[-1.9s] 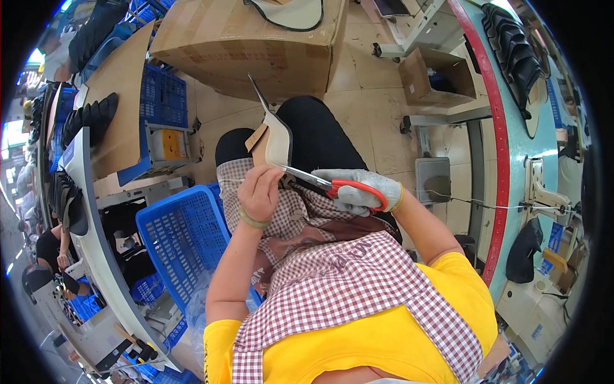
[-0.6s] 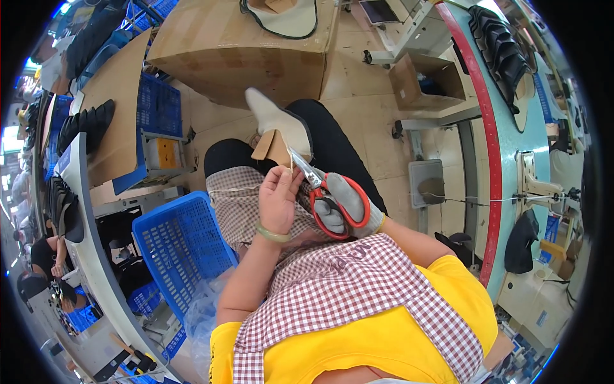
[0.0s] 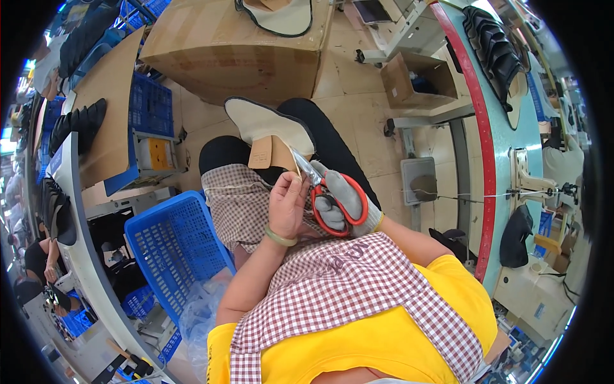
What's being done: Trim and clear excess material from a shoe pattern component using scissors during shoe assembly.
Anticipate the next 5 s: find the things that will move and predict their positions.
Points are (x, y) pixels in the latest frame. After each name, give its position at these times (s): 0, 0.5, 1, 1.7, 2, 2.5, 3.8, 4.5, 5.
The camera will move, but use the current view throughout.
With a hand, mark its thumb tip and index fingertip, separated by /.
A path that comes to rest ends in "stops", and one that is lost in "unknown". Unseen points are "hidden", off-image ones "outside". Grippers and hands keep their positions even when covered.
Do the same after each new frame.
red-handled scissors: (321, 184) (328, 178) (332, 192) (336, 181) (339, 173) (330, 169) (334, 172) (333, 172) (319, 168)
black shoe upper with cream and tan lining: (273, 137) (285, 145) (285, 154) (289, 152) (288, 151) (288, 150) (300, 148) (309, 145) (308, 145)
left hand: (295, 179)/(297, 179) (301, 200)/(301, 202) (281, 186)/(277, 183) (303, 173)/(302, 175) (305, 171)/(303, 173) (311, 174)/(308, 176) (290, 182)/(281, 187) (288, 145)/(286, 146) (290, 150)/(291, 154)
right hand: (331, 173)/(312, 170) (335, 169)/(320, 164) (334, 192)/(325, 177) (337, 185)/(329, 169) (339, 175)/(331, 163) (326, 173)/(323, 160) (344, 156)/(331, 175) (339, 167)/(325, 170) (318, 168)/(313, 157)

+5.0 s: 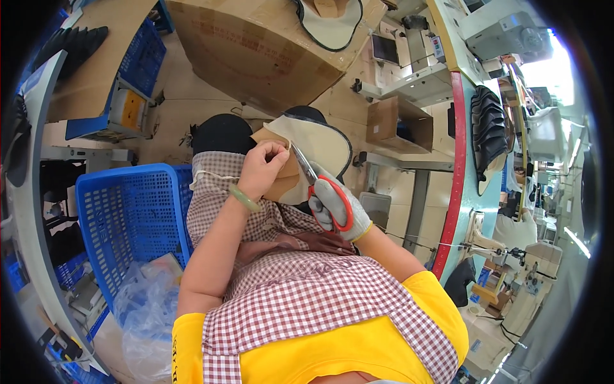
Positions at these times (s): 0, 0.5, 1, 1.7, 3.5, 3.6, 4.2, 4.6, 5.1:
red-handled scissors: (316, 182) (314, 184) (321, 175) (323, 190) (302, 166) (302, 165) (285, 159) (287, 180) (301, 193)
black shoe upper with cream and tan lining: (305, 156) (305, 162) (308, 162) (307, 165) (304, 158) (304, 158) (280, 132) (265, 139) (275, 150)
left hand: (286, 155)/(285, 159) (284, 163)/(284, 166) (283, 168)/(285, 165) (285, 142)/(286, 151) (272, 162)/(274, 165) (269, 161)/(272, 165) (247, 170)/(249, 172) (255, 197)/(258, 201) (273, 219)/(274, 220)
right hand: (319, 183)/(309, 170) (313, 186)/(310, 188) (323, 174)/(322, 186) (325, 189)/(322, 200) (301, 156)/(291, 166) (301, 156)/(291, 165) (296, 153)/(278, 161) (301, 174)/(281, 178) (312, 190)/(289, 195)

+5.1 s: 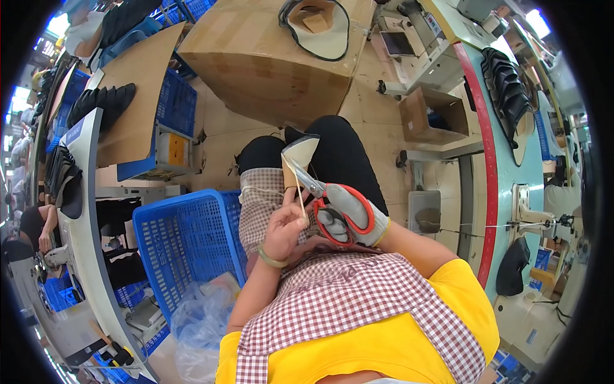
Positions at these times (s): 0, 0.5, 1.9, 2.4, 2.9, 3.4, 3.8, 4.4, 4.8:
red-handled scissors: (324, 194) (324, 194) (335, 185) (369, 157) (363, 166) (369, 108) (375, 62) (342, 65) (348, 65)
black shoe upper with cream and tan lining: (297, 160) (307, 160) (301, 165) (314, 164) (332, 160) (307, 115) (347, 30) (313, 28) (315, 26)
left hand: (304, 221)/(304, 222) (313, 236)/(313, 235) (211, 208)/(208, 203) (309, 188)/(314, 173) (279, 165)/(305, 180) (255, 128)/(251, 118) (307, 71)/(302, 52) (266, 60)/(260, 44) (288, 31)/(286, 28)
right hand: (332, 189)/(315, 198) (334, 193)/(319, 196) (339, 185)/(325, 187) (360, 172)/(356, 149) (340, 137)/(304, 129) (351, 116)/(363, 86) (368, 54)/(374, 56) (332, 48)/(335, 50) (339, 49)/(340, 53)

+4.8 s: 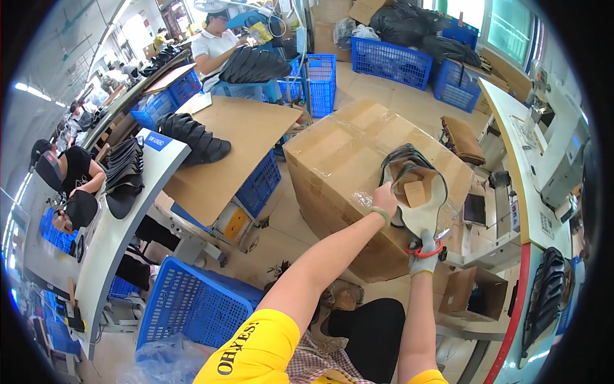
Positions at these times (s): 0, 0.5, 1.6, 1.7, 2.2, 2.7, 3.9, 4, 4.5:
red-handled scissors: (427, 248) (427, 247) (404, 244) (402, 242) (390, 248) (377, 264) (312, 307) (313, 322) (397, 335)
black shoe upper with cream and tan lining: (82, 208) (82, 208) (82, 208) (82, 208) (82, 208) (82, 208) (202, 272) (256, 289) (344, 342)
left hand: (392, 188)/(392, 183) (389, 178)/(388, 168) unknown
right hand: (427, 229)/(426, 233) (416, 233)/(429, 232) (391, 235)/(403, 229) (389, 234)/(401, 227) (374, 241)/(387, 232) (363, 252)/(367, 252) (294, 310)/(302, 289) (296, 328)/(312, 300) (378, 339)/(398, 316)

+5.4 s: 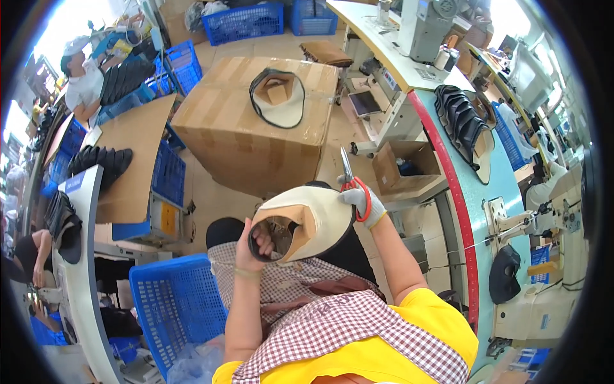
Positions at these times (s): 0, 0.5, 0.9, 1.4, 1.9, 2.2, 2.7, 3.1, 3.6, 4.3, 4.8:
red-handled scissors: (352, 184) (334, 169) (326, 185) (328, 248) (328, 253) (326, 255) (319, 252) (314, 251) (311, 255) (326, 258) (319, 252)
black shoe upper with cream and tan lining: (301, 225) (301, 214) (278, 218) (278, 219) (277, 218) (278, 222) (277, 221) (276, 219) (279, 218) stops
left hand: (244, 219)/(252, 232) (298, 252)/(298, 251) (283, 236)/(276, 227) (286, 242)/(281, 241) (284, 234)/(286, 238) (280, 241)/(282, 245) (278, 242)/(280, 247) (278, 242)/(280, 245) (276, 245)/(277, 247) (309, 250)/(311, 250) (314, 261)/(314, 264)
right hand: (343, 194)/(340, 180) (325, 179)/(326, 168) (317, 197)/(317, 185) (328, 255)/(320, 236) (335, 252)/(322, 243) (330, 256)/(316, 247) (324, 254)/(310, 246) (316, 250)/(303, 246) (313, 251)/(302, 248) (331, 253)/(319, 251) (323, 244)/(311, 240)

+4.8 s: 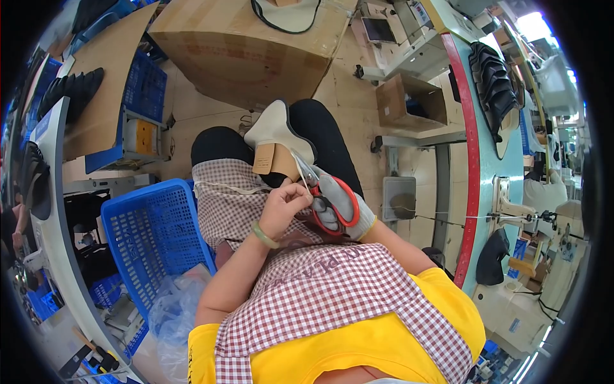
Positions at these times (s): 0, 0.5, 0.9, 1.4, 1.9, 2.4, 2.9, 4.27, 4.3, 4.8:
red-handled scissors: (317, 188) (331, 201) (332, 206) (329, 202) (332, 195) (333, 189) (327, 184) (332, 186) (331, 186) (334, 194)
black shoe upper with cream and tan lining: (278, 144) (289, 160) (286, 165) (291, 159) (289, 158) (290, 158) (291, 158) (305, 162) (304, 162) (310, 173)
left hand: (309, 197)/(308, 201) (296, 242)/(295, 240) (277, 218)/(279, 213) (297, 178)/(292, 177) (302, 183)/(300, 184) (307, 182)/(304, 182) (309, 185)/(306, 185) (284, 194)/(282, 196) (277, 188)/(275, 191) (300, 171)/(292, 166)
right hand: (323, 181)/(308, 172) (335, 202)/(327, 190) (334, 206)/(328, 193) (332, 207)/(326, 193) (334, 200)/(328, 185) (333, 189)/(326, 178) (323, 189)/(319, 177) (335, 187)/(324, 173) (334, 188)/(323, 174) (340, 194)/(330, 196)

